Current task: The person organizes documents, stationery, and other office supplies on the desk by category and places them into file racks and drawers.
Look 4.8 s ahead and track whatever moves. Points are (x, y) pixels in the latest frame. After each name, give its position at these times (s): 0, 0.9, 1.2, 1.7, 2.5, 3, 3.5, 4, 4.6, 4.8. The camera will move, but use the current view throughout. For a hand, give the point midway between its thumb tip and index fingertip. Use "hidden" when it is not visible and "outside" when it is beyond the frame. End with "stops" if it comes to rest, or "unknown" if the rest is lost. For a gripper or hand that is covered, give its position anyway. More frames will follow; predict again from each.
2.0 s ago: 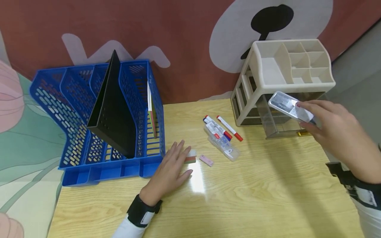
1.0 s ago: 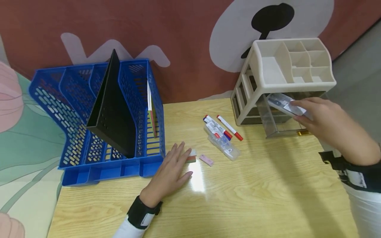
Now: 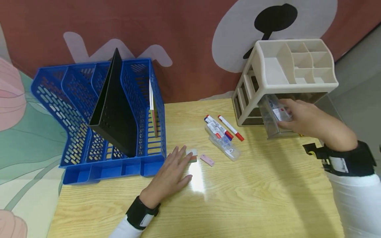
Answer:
clear plastic case with red label: (215, 132) (215, 132) (215, 132) (215, 132) (215, 132) (216, 133) (216, 133) (211, 139) (211, 149) (212, 150)
right hand: (280, 111) (278, 110) (281, 107) (247, 119) (224, 130) (218, 135) (218, 138) (216, 142) (212, 148) (213, 147)

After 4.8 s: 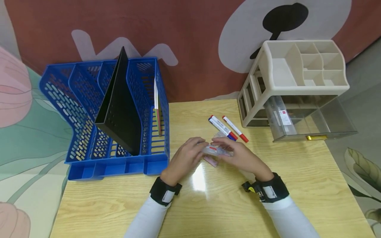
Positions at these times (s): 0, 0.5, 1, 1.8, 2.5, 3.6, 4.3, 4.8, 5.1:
clear plastic case with red label: (216, 151) (210, 142) (209, 142) (216, 144) (231, 141) (301, 122) (315, 114) (305, 110) (297, 113)
left hand: (209, 148) (209, 144) (209, 145) (216, 151) (204, 151) (205, 163) unknown
right hand: (216, 148) (222, 140) (216, 143) (219, 141) (236, 146) (308, 129) (321, 115) (307, 109) (298, 111)

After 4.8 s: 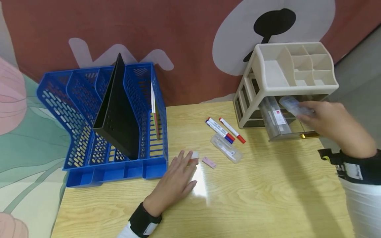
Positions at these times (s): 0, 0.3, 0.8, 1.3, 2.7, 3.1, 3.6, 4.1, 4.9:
clear plastic case with red label: (298, 109) (291, 112) stops
left hand: (198, 171) (198, 171) (195, 172) (191, 171) (194, 167) (196, 162) (202, 158) stops
right hand: (300, 109) (291, 110) (290, 111) (292, 108) (235, 141) (230, 150) (230, 151) (229, 152) (235, 153)

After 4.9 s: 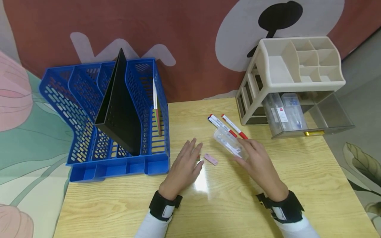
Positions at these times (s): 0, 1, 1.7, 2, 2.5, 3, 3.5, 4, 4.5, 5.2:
clear plastic case with white contents: (230, 143) (258, 140) (301, 128) (318, 121) (323, 110) (314, 107) (311, 112) (310, 112) (315, 109) (315, 109)
left hand: (204, 153) (201, 156) (195, 162) (193, 165) (192, 169) (192, 170) (192, 172) (191, 172) (190, 170) (203, 166)
right hand: (237, 151) (267, 152) (307, 139) (326, 128) (334, 114) (316, 110) (309, 110) (313, 109) (342, 108) (339, 133)

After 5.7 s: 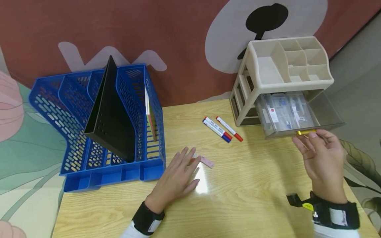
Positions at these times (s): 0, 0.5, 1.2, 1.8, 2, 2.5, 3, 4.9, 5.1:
translucent top drawer with gold handle: (298, 114) (298, 113) (292, 105) (288, 99) stops
translucent middle drawer with gold handle: hidden hidden hidden (272, 111) (272, 111) (272, 111) (274, 110) hidden (283, 126)
left hand: (201, 169) (199, 171) (196, 175) (190, 176) (189, 176) (189, 175) (195, 172) (197, 165) (194, 164)
right hand: (315, 132) (311, 129) (303, 110) (297, 100) (296, 99) (296, 100) (287, 110) unknown

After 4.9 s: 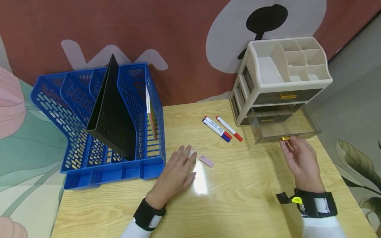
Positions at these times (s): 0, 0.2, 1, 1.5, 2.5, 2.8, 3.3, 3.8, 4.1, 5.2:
small pink eraser: (207, 161) (207, 161) (207, 161) (207, 161) (203, 160) (213, 155) (236, 145) (271, 126) (272, 122) (262, 121)
left hand: (197, 164) (194, 163) (191, 160) (193, 165) (191, 171) (192, 172) (195, 172) (203, 168) (208, 164) (202, 162)

